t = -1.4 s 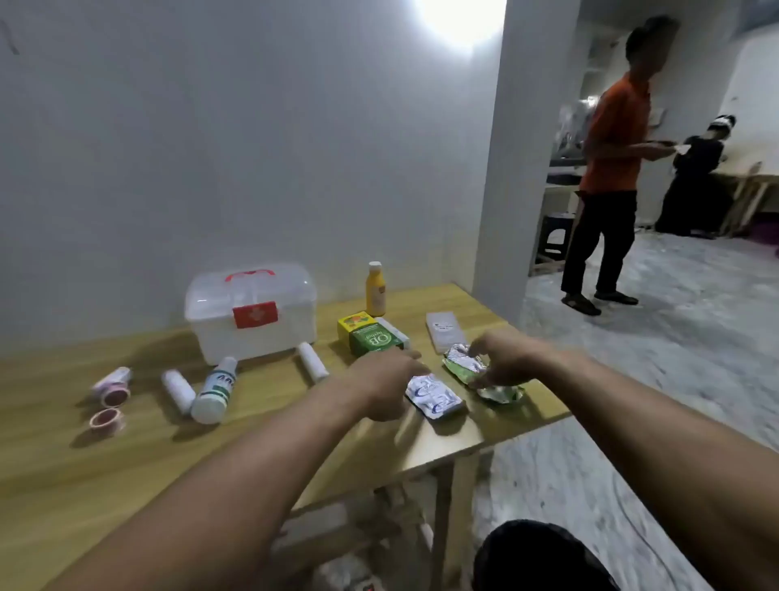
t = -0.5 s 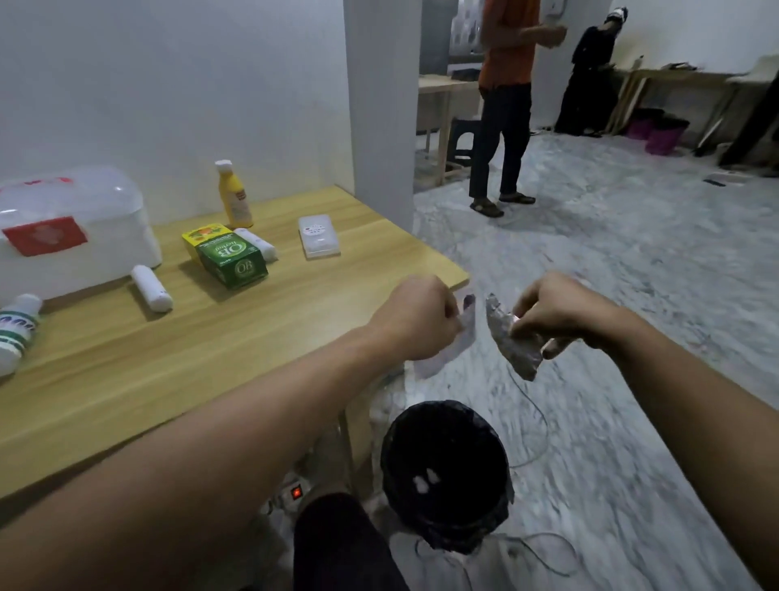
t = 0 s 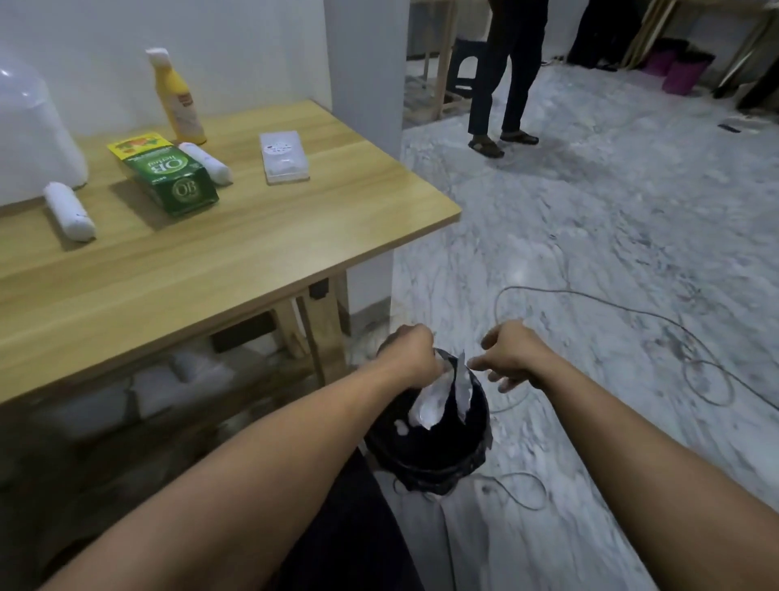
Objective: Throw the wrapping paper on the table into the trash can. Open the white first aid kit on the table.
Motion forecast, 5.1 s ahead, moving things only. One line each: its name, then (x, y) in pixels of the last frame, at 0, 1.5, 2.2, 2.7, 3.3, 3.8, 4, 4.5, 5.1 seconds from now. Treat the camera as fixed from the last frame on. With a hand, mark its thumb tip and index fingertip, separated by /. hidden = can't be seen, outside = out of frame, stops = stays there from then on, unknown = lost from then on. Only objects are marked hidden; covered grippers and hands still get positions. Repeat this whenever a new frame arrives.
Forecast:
white first aid kit with red latch: (30, 136) (30, 136) outside outside outside outside outside outside outside
left hand: (446, 360)/(430, 364) outside outside outside outside outside outside outside outside
right hand: (469, 366)/(482, 357) outside outside outside outside outside outside outside (49, 87)/(77, 79)

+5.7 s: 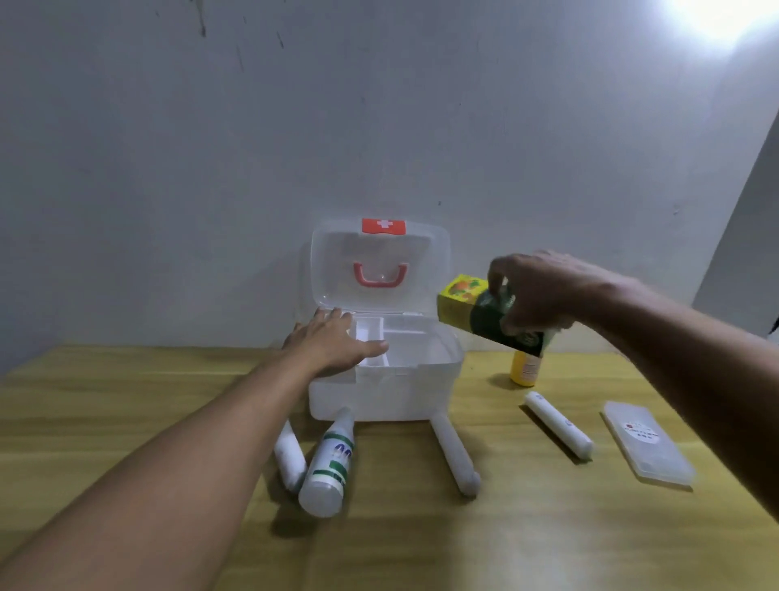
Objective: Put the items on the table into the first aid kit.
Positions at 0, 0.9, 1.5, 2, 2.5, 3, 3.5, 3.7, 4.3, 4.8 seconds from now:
green and yellow medicine box: (489, 314) (398, 356) (402, 358) (402, 358) (402, 358) hidden hidden hidden hidden hidden
flat translucent plastic case: (648, 442) (648, 442) (648, 442) (634, 405) (422, 342) (395, 346) (404, 347) (404, 347) hidden hidden
yellow bottle with white cap: (526, 364) (526, 364) (526, 364) (526, 364) (526, 364) (526, 364) (524, 358) (503, 328) (397, 351) (398, 348)
left hand: (386, 342)/(349, 310) (367, 344)/(356, 306) (389, 338)/(379, 320) (388, 339)/(384, 317) (386, 338)/(382, 314) (389, 337)/(381, 314) (384, 333)/(380, 314) (383, 335)/(379, 315) (354, 336)/(378, 318) (360, 341)/(382, 321)
right hand: (509, 320)/(495, 295) (398, 364)/(392, 342) (568, 371)/(588, 363) (619, 428)/(630, 405) (441, 342)/(444, 332) (399, 360)/(408, 343) (537, 331)/(520, 327) (513, 287)/(504, 279) (390, 336)/(392, 321) (339, 430)/(361, 437)

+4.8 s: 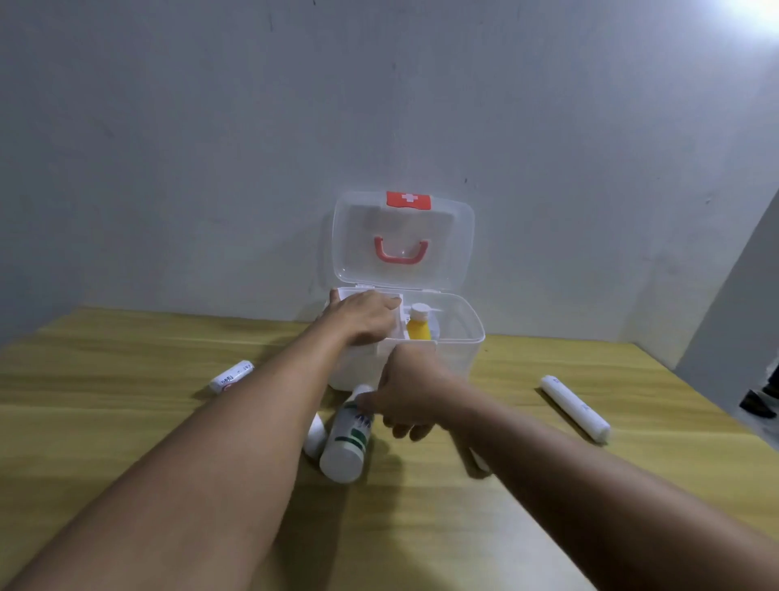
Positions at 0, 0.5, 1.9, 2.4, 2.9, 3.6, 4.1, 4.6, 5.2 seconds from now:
white bottle with green label: (348, 439) (381, 448) (456, 320) (456, 320) hidden hidden hidden hidden hidden
white gauze roll: (478, 461) (478, 461) (478, 461) (485, 444) (485, 281) (448, 323) hidden hidden hidden
white gauze roll: (575, 408) (575, 408) (574, 424) (506, 456) (499, 268) (458, 326) hidden hidden hidden
red and white tape rolls: (231, 378) (231, 378) (231, 378) (231, 378) (231, 378) (231, 378) (231, 378) (229, 417) (249, 400)
left hand: (380, 315)/(401, 297) (372, 314)/(402, 294) (376, 315)/(402, 294) (377, 315)/(402, 294) (378, 313)/(402, 294) (381, 309)/(401, 291) (374, 286)/(380, 267) (252, 364)/(264, 364) (248, 411)/(259, 405)
right hand: (360, 400)/(381, 409) (363, 418)/(384, 413) (538, 395)/(526, 380) (452, 413)/(465, 396) (463, 258)/(486, 231) (432, 322)/(451, 320) (422, 332)/(427, 294) (416, 344)/(422, 301) (411, 350)/(420, 301)

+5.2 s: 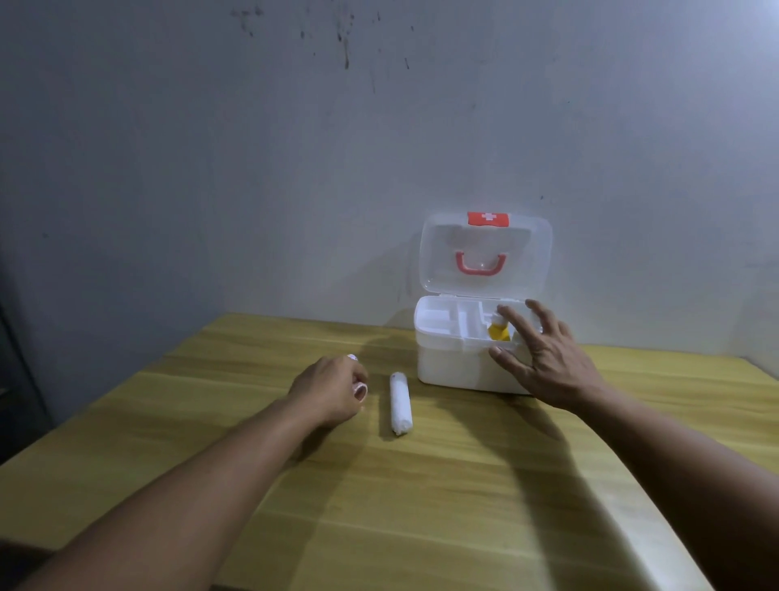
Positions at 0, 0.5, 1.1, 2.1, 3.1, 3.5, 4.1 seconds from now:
white gauze roll: (400, 403) (400, 403) (400, 403) (400, 403) (404, 404) (410, 314) (457, 296)
red and white tape rolls: (357, 385) (442, 311) (449, 323) (446, 325) stops
left hand: (358, 392)/(365, 389) (446, 304)/(451, 290) (443, 328)/(445, 300) (450, 311)/(446, 322) (430, 396)/(390, 398) (414, 320)/(392, 329) (469, 293)/(450, 286)

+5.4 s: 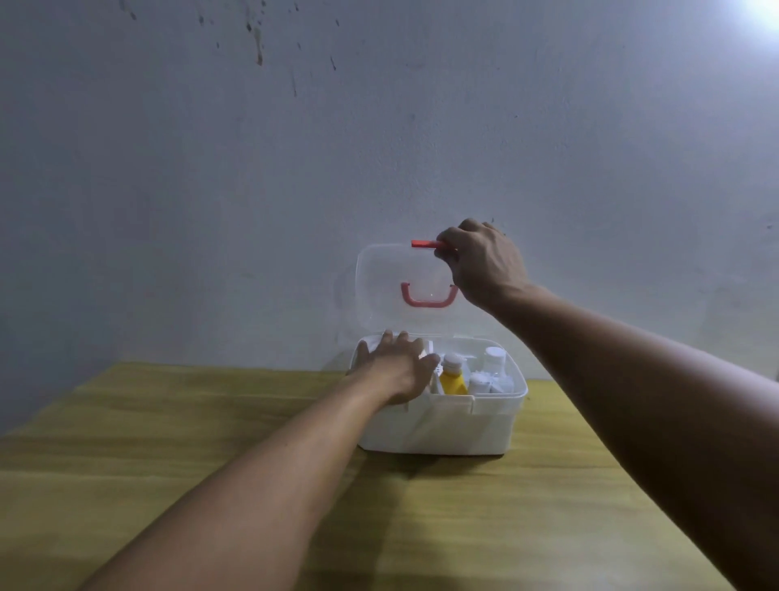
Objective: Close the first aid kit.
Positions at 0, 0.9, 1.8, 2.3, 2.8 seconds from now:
white first aid kit with red latch: (436, 381) (435, 396) (444, 428) (435, 396) (428, 374)
left hand: (431, 350)/(418, 341) (431, 357)/(407, 331) (436, 460)/(409, 351) (425, 423)/(405, 331) (419, 395)/(402, 315)
right hand: (439, 243)/(442, 233) (454, 402)/(469, 335) (468, 462)/(482, 357) (480, 425)/(472, 335) (471, 397)/(462, 320)

